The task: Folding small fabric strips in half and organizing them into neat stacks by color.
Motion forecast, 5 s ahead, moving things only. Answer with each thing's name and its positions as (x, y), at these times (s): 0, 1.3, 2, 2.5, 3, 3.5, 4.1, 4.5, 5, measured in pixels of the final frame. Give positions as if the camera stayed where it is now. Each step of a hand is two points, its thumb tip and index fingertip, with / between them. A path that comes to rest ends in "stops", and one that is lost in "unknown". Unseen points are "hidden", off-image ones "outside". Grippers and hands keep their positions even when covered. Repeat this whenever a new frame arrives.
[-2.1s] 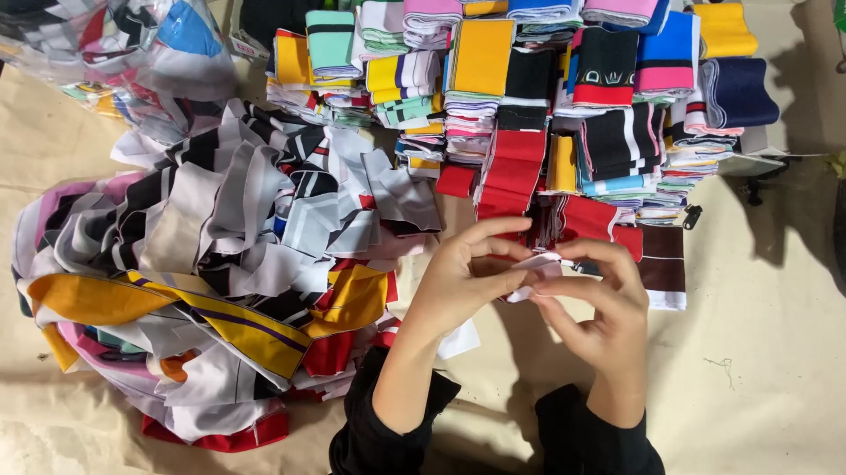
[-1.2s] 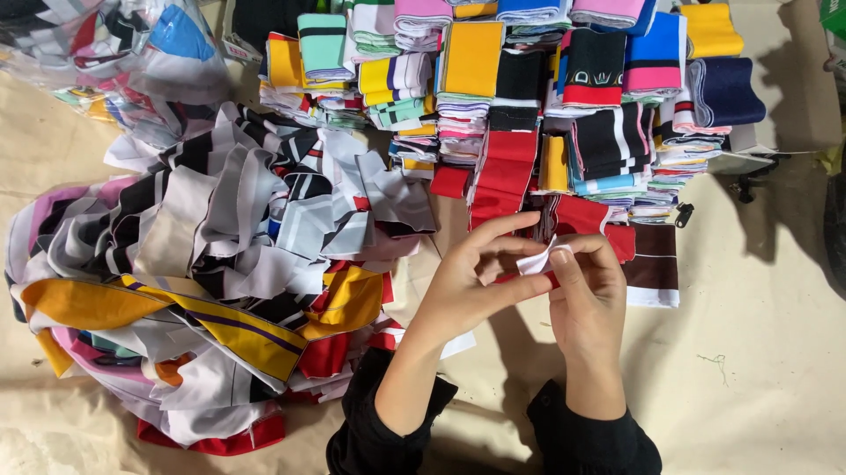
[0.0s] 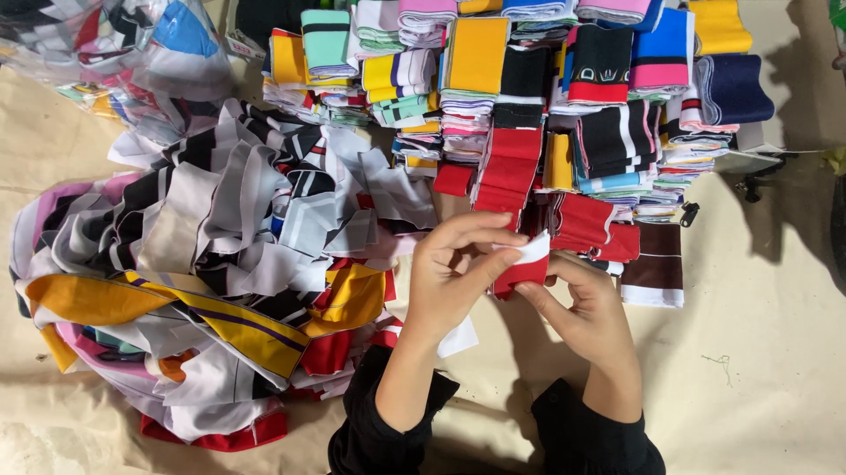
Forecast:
red fabric strip with white ends: (524, 265) (553, 257) (553, 290) (551, 296) (552, 291) (542, 278) (547, 264) (531, 247) (534, 247)
left hand: (525, 257)/(514, 216) (535, 262)/(534, 250) (534, 283)/(541, 272) (532, 286)/(542, 274) (526, 284)/(540, 268) (524, 273)/(533, 257) (540, 270)/(542, 251) (517, 238)/(530, 236) (526, 244)/(537, 238)
right hand: (516, 286)/(520, 283) (559, 268)/(553, 261) (578, 285)/(585, 272) (584, 291)/(582, 282) (586, 280)/(574, 273) (559, 286)/(560, 258) (558, 276)/(570, 236) (544, 258)/(537, 229) (556, 260)/(544, 216)

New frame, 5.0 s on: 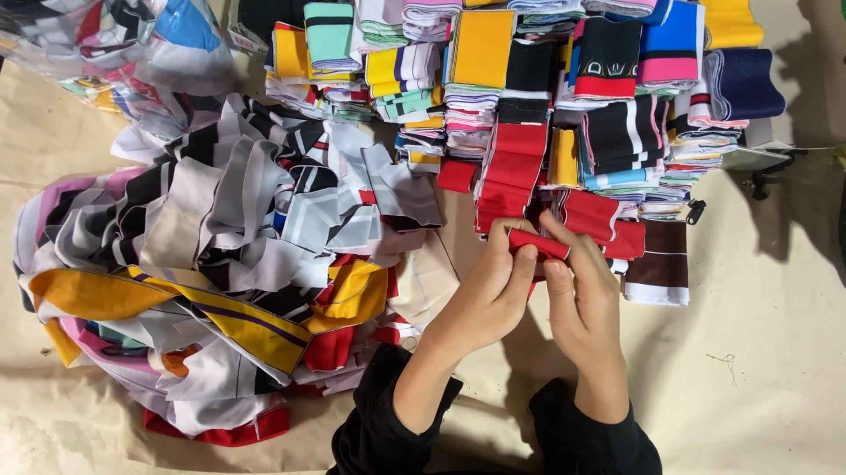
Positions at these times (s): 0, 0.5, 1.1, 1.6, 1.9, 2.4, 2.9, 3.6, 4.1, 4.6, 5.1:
red fabric strip with white ends: (538, 245) (555, 272) (554, 297) (554, 283) (554, 280) (551, 278) (544, 259) (562, 268) (550, 276) (544, 262) (544, 258)
left hand: (530, 242)/(541, 236) (532, 266)/(541, 249) (537, 280)/(548, 269) (533, 267)/(548, 247) (528, 247)/(542, 236) (551, 280)/(547, 253) (544, 264)/(541, 228) (549, 289)/(546, 234) (538, 255)/(549, 238) (539, 256)/(539, 223) (545, 257)/(547, 216)
right hand: (560, 258)/(548, 214) (560, 269)/(565, 242) (578, 289)/(568, 283) (588, 280)/(582, 275) (585, 271)/(573, 272) (568, 273)/(565, 257) (540, 268)/(545, 250) (559, 257)/(569, 254) (570, 271)/(565, 271) (580, 258)/(567, 238) (576, 259)/(574, 229)

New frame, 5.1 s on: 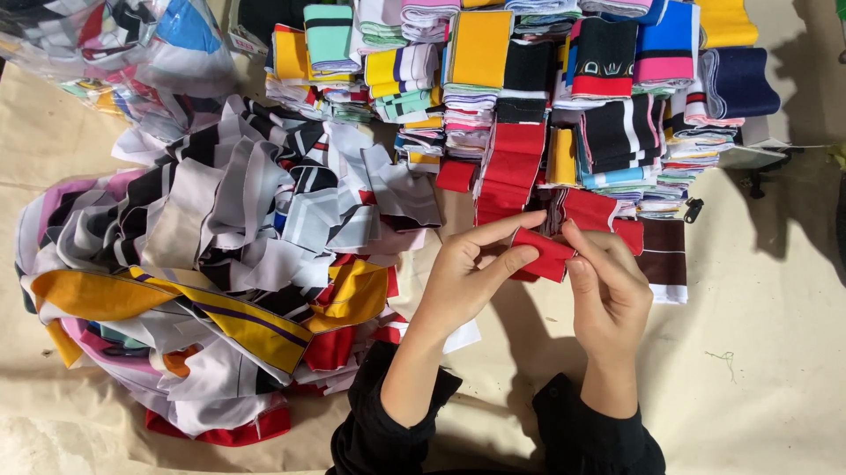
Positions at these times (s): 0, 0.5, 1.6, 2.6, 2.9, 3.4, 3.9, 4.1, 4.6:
red fabric strip with white ends: (543, 255) (546, 269) (525, 274) (546, 259) (536, 271) (535, 262) (544, 256) (544, 256) (537, 258)
left hand: (544, 254)/(546, 213) (551, 268)/(554, 219) (518, 242)/(534, 232) (541, 275)/(537, 228) (521, 252)/(527, 234) (528, 255)/(529, 227) (528, 253)/(527, 218) (523, 241)/(531, 219) (529, 259)/(521, 204)
right hand: (575, 256)/(573, 226) (572, 277)/(565, 260) (554, 265)/(556, 263) (553, 266)/(560, 252) (561, 260)/(568, 254) (568, 261)/(558, 244) (555, 263)/(556, 247) (552, 258)/(553, 248) (556, 279)/(561, 228)

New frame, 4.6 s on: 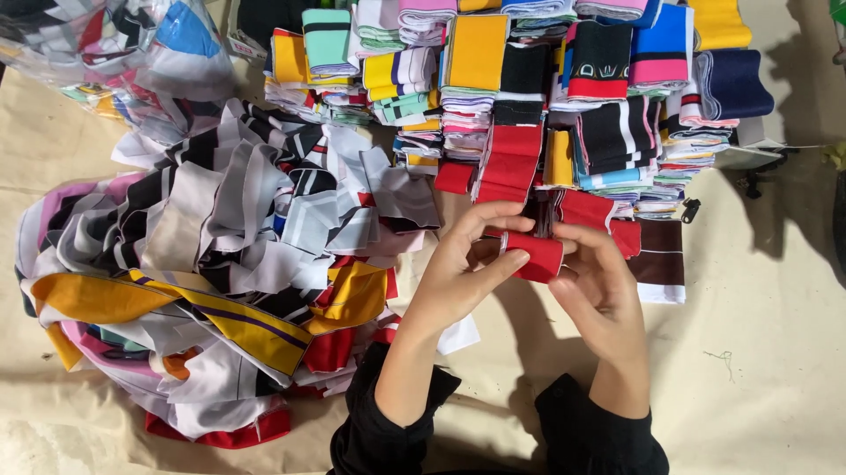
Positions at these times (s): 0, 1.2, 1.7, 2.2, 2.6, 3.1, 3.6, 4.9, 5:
red fabric strip with white ends: (535, 257) (610, 263) (638, 241) (624, 235) (622, 240) (621, 240) (616, 235) stops
left hand: (527, 258)/(519, 203) (511, 249)/(516, 210) (517, 252)/(523, 214) (514, 248)/(520, 213) (515, 250)/(521, 214) (516, 253)/(523, 218) (515, 253)/(519, 217) (551, 284)/(533, 238) (553, 278)/(538, 236)
right hand: (554, 278)/(559, 227) (600, 270)/(617, 256) (656, 249)/(649, 240) (646, 247)/(646, 227) (607, 245)/(618, 221) (605, 254)/(619, 221) (614, 242)/(626, 223) (605, 259)/(632, 225) (599, 261)/(641, 217)

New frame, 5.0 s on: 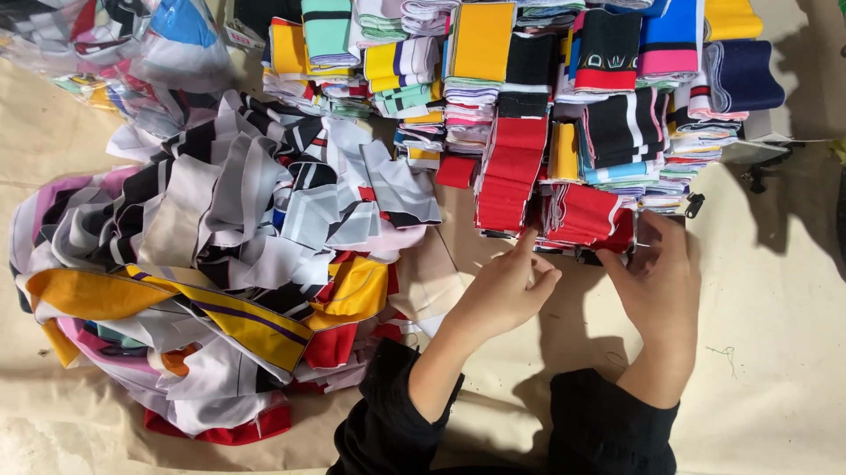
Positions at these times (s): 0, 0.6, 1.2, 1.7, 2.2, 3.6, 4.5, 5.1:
red fabric strip with white ends: hidden hidden hidden hidden hidden hidden (553, 287) (484, 305)
left hand: (558, 275)/(542, 233) (546, 241)/(532, 226) (558, 241)/(544, 210) (547, 250)/(536, 216) (514, 252)/(536, 239) (390, 180)/(399, 166) (495, 316)/(448, 292) (483, 286)/(498, 291)
right hand: (604, 258)/(646, 213) (568, 235)/(617, 217) (593, 221)/(603, 208) (592, 229)/(609, 211) (498, 294)/(521, 309) (397, 334)/(406, 331) (669, 281)/(666, 282) (623, 272)/(619, 275)

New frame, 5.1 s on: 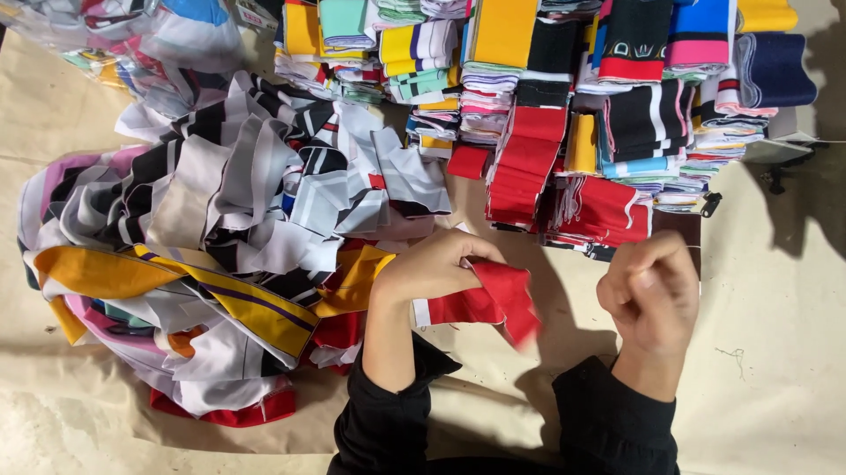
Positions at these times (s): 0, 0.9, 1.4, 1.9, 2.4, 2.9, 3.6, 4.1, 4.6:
red fabric strip with white ends: (492, 298) (487, 271) (516, 263) (520, 272) (525, 265) (536, 263) (517, 286) (517, 262) (486, 252)
left hand: (491, 279)/(507, 285) (487, 244)/(504, 215) (549, 233)/(544, 222) (556, 249)/(556, 236) (544, 240)/(541, 243) (546, 246)/(548, 235) (508, 229)/(501, 222) (527, 224)/(518, 226) (472, 206)/(470, 214)
right hand: (639, 270)/(633, 272) (488, 306)/(491, 299) (523, 253)/(540, 264) (547, 247)/(550, 242) (563, 251)/(570, 218) (576, 252)/(573, 241) (528, 334)/(498, 314) (533, 295)/(546, 273) (484, 316)/(494, 292)

